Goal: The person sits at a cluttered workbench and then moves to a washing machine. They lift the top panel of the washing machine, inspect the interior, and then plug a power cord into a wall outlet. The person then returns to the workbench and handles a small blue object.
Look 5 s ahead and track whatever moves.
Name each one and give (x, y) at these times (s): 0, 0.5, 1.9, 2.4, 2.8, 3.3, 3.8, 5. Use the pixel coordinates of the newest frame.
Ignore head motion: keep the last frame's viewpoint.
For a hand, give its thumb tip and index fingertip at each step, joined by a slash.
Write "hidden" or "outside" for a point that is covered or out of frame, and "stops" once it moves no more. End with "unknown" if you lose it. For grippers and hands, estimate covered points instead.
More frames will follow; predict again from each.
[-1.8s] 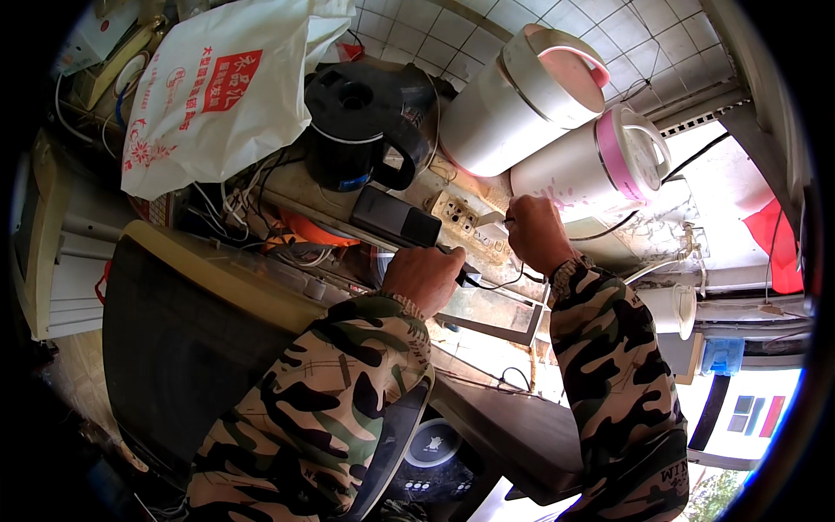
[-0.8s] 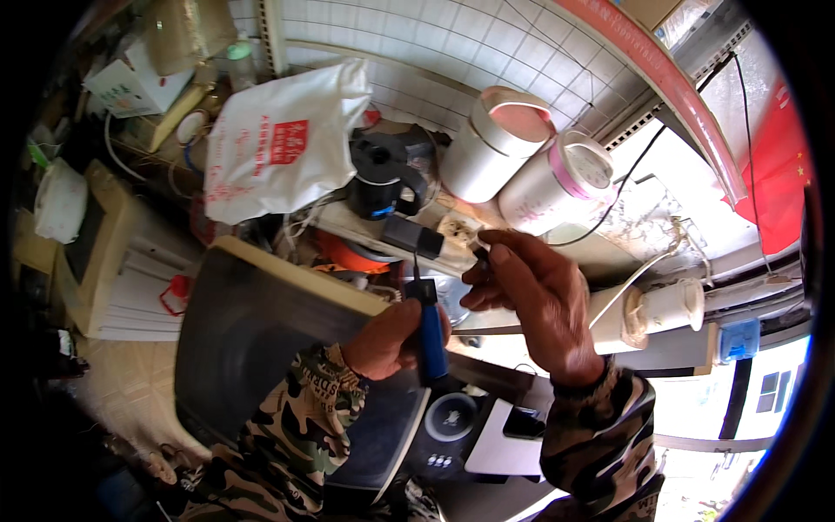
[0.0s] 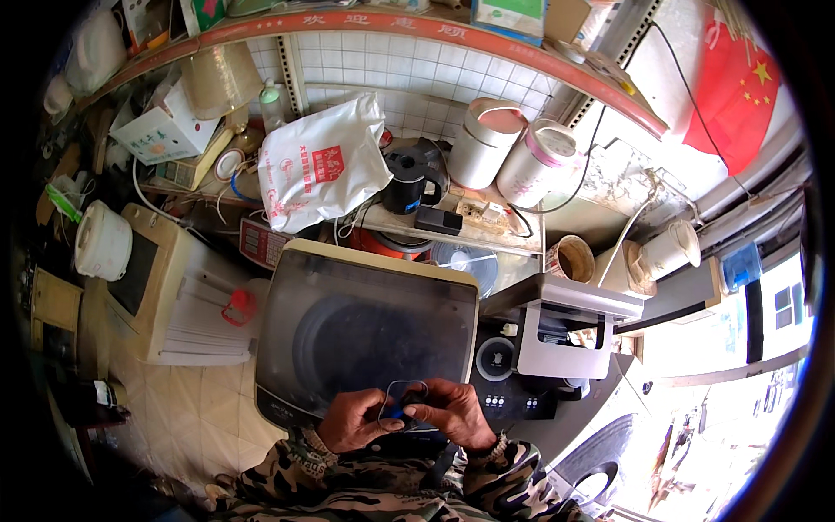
small blue battery pack: (394, 410) (357, 381) (338, 342) (339, 343) (352, 360) (320, 435) (248, 495) (78, 415)
black charger with thin wire: (415, 402) (421, 412) (448, 252) hidden hidden hidden hidden hidden
left hand: (400, 422)/(389, 406) (344, 361)/(358, 375) (351, 333)/(346, 355) (350, 334)/(348, 353) (348, 327)/(351, 349) (305, 416)/(323, 429) (231, 489)/(242, 489) (81, 419)/(82, 411)
right hand: (409, 409)/(408, 391) (440, 402)/(442, 391) (463, 252)/(460, 255) (448, 258)/(447, 260) (427, 465)/(429, 463) (396, 464)/(399, 458) (280, 456)/(281, 447) (71, 416)/(75, 415)

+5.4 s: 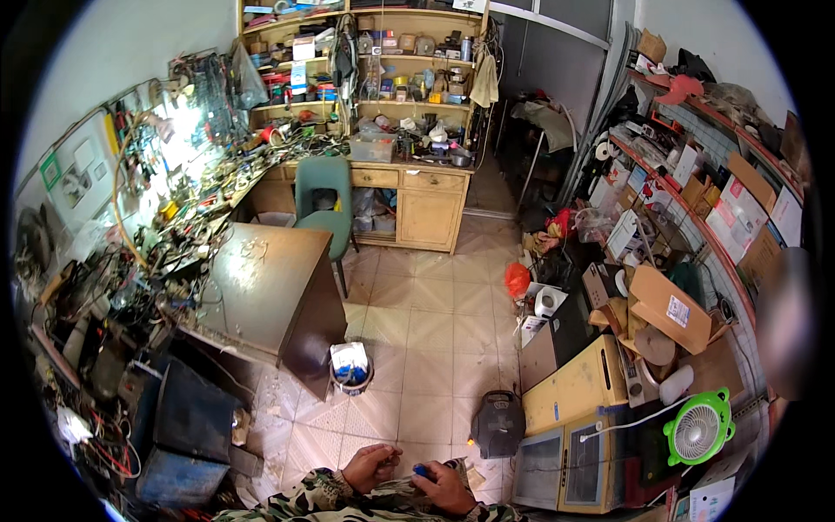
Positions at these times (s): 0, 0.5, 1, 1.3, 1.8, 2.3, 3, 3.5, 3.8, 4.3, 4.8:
small blue battery pack: (424, 472) (443, 336) (425, 257) (418, 220) (392, 193) (364, 179) (325, 182) (326, 176) (333, 168) (341, 161) (348, 167)
left hand: (387, 450)/(397, 453) (393, 331)/(399, 333) (408, 258)/(412, 264) (417, 223)/(417, 233) (399, 194)/(399, 201) (369, 183)/(371, 187) (332, 184)/(335, 188) (332, 180)/(335, 183) (339, 171)/(340, 173) (347, 165)/(349, 168) (351, 178)/(351, 179)
right hand: (414, 477)/(415, 472) (434, 334)/(434, 338) (417, 252)/(421, 261) (413, 210)/(416, 219) (389, 183)/(391, 192) (360, 169)/(359, 175) (326, 172)/(323, 179) (328, 166)/(326, 172) (335, 161)/(333, 167) (345, 152)/(343, 160) (351, 152)/(350, 160)

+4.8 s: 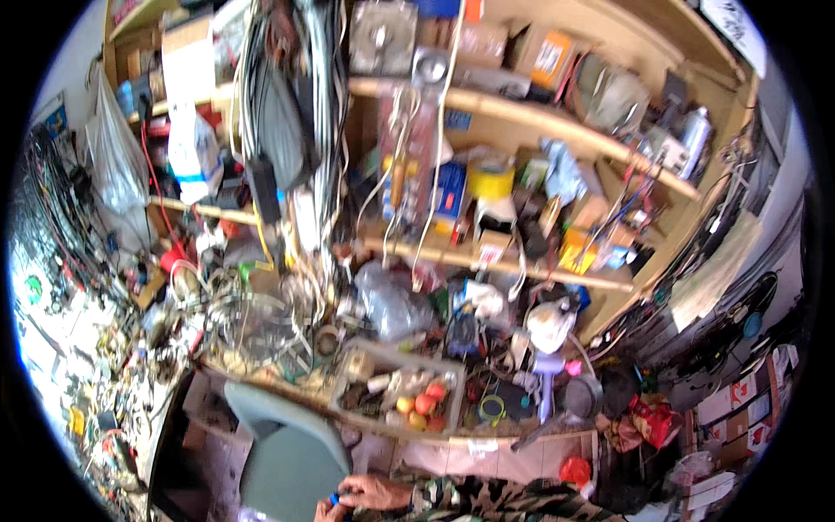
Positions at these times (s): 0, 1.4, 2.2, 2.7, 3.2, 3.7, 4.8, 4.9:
small blue battery pack: (335, 499) hidden outside outside hidden hidden hidden hidden
left hand: (345, 508)/(345, 500) (408, 475)/(412, 493) outside outside unknown
right hand: (340, 499)/(339, 493) (449, 511)/(442, 506) outside outside unknown

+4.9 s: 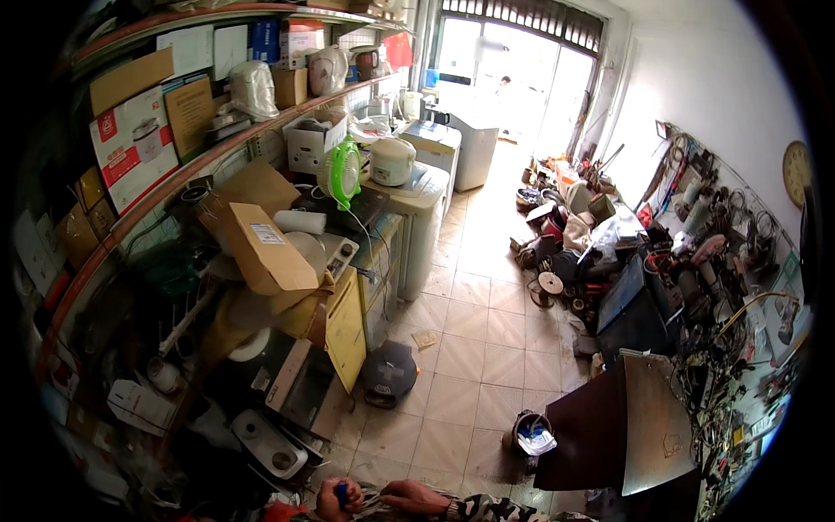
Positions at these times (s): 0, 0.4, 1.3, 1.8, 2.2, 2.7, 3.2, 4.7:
small blue battery pack: (342, 493) (397, 487) (325, 454) (344, 455) (350, 460) (372, 465) (497, 492) outside
left hand: (336, 479)/(338, 496) (397, 469)/(402, 487) (320, 435)/(330, 453) (346, 437)/(349, 455) (355, 442)/(356, 460) (384, 452)/(385, 463) (510, 480)/(506, 491) outside
right hand: (382, 499)/(382, 494) (426, 500)/(423, 496) (369, 474)/(369, 474) (382, 481)/(385, 481) (385, 482)/(384, 482) (410, 494)/(411, 493) (520, 507)/(515, 505) outside

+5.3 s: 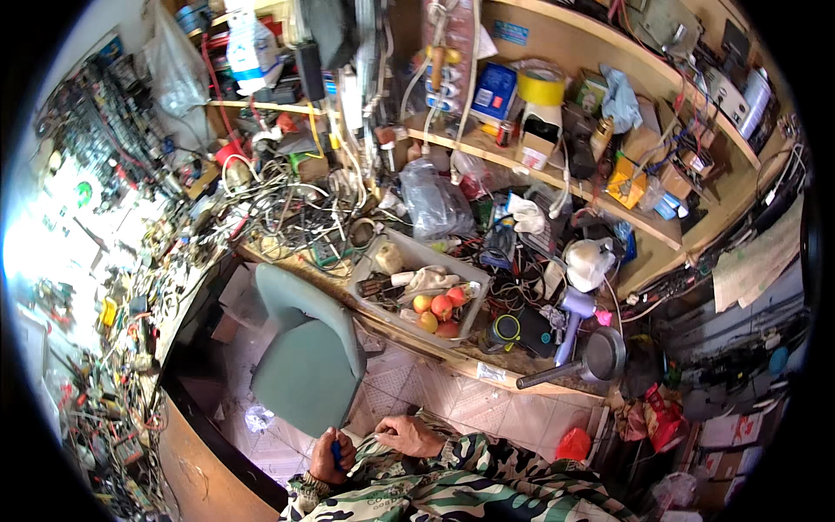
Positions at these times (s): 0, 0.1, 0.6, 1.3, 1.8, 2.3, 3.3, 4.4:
small blue battery pack: (335, 452) (340, 443) (333, 370) (369, 338) (379, 335) (378, 335) (366, 339) hidden
left hand: (329, 428)/(340, 444) (335, 417)/(345, 434) (338, 345)/(341, 364) (374, 309)/(376, 334) (381, 309)/(386, 335) (379, 306)/(383, 332) (366, 312)/(373, 334) (269, 445)/(281, 452)
right hand: (377, 436)/(379, 431) (384, 426)/(385, 421) (417, 354)/(432, 338) (421, 350)/(433, 342) (425, 354)/(432, 339) (427, 354)/(431, 333) (419, 357)/(422, 335) (365, 397)/(365, 372)

